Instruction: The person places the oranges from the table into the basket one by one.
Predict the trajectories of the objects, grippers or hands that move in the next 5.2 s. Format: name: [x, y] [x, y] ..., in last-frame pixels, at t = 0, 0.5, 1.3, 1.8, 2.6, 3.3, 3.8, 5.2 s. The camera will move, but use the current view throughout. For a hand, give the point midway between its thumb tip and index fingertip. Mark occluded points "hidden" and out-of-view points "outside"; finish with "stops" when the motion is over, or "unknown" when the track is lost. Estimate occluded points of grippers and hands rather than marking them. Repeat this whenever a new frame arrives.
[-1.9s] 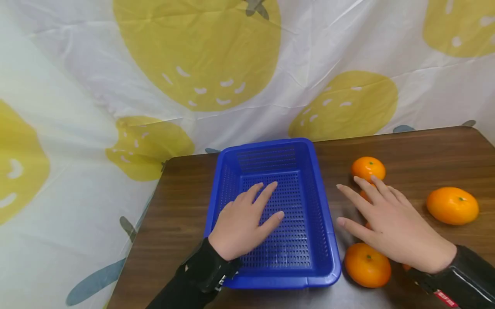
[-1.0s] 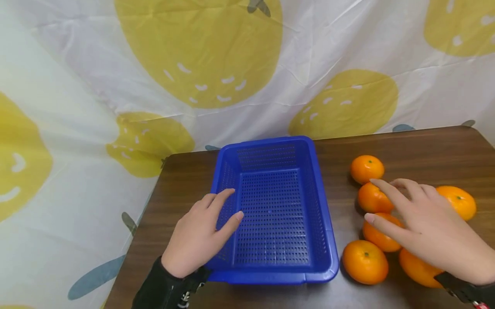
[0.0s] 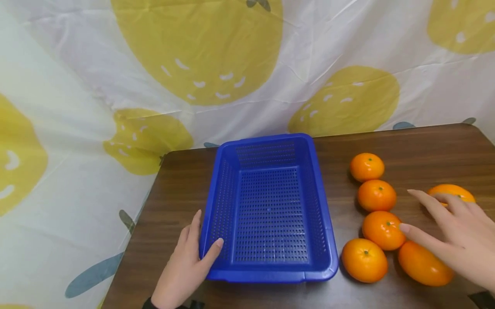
orange: [425, 263] [425, 263] [422, 260] [424, 261] [423, 232] [349, 218] [325, 223] [295, 238]
left hand: [209, 219] [212, 224] [213, 225] [213, 225] [208, 228] stops
right hand: [389, 203] [399, 216] [395, 240] [398, 242] [393, 217] [323, 209] [302, 215] [277, 232]

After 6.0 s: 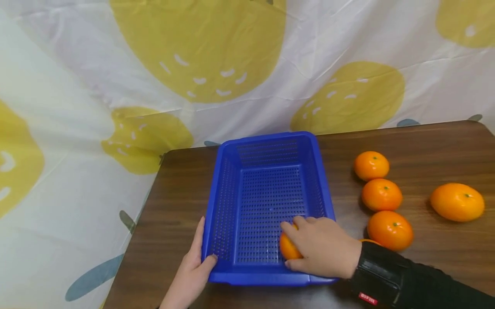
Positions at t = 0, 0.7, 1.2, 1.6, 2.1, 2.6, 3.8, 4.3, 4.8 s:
right hand: [278, 240] [276, 241] [275, 241] [274, 241] [271, 234] [272, 231] [309, 219] [320, 220] [332, 223]

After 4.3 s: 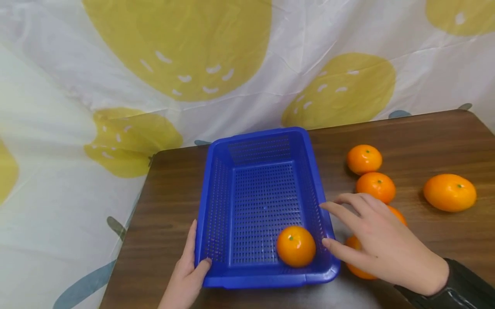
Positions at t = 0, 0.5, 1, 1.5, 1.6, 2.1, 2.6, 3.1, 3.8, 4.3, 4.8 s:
right hand: [314, 219] [326, 221] [333, 225] [335, 232] [335, 233] [334, 237] [332, 242] [329, 246] [329, 252] stops

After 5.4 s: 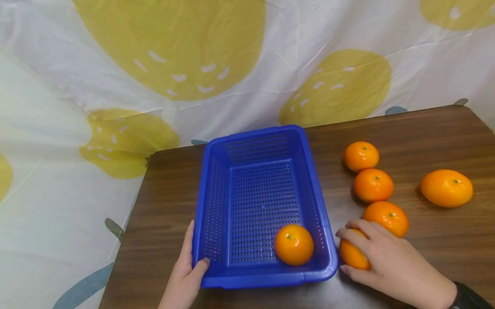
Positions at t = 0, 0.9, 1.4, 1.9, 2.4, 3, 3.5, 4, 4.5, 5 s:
orange: [360, 250] [362, 240] [360, 235] [358, 230] [353, 228] [342, 228] [330, 229] [317, 231] [303, 231] [291, 231]
right hand: [329, 244] [331, 235] [328, 231] [327, 226] [322, 225] [311, 224] [301, 227] [289, 229] [278, 230] [267, 231]

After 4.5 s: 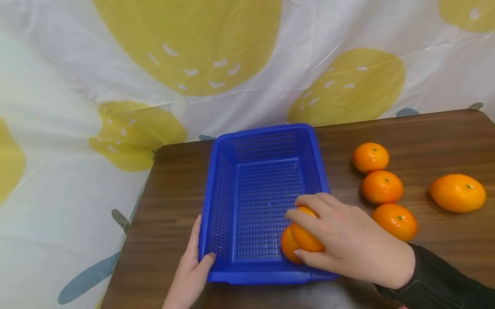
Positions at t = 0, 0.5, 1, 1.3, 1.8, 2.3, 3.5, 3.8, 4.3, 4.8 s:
orange: [312, 230] [299, 229] [288, 229] [282, 229] [269, 228] [261, 228] [256, 240] stops
right hand: [285, 228] [275, 228] [266, 229] [260, 231] [248, 230] [242, 231] [239, 244] stops

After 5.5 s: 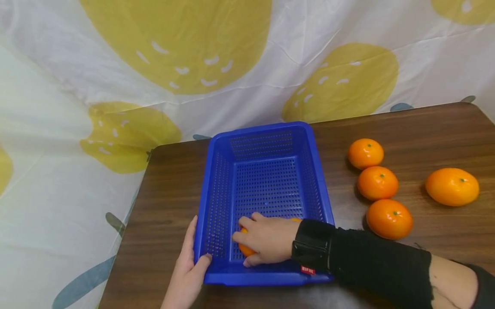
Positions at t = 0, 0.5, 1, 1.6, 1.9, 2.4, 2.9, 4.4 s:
right hand: [236, 245] [234, 247] [232, 245] [232, 242] [233, 241] [233, 237] [232, 236] [244, 220]

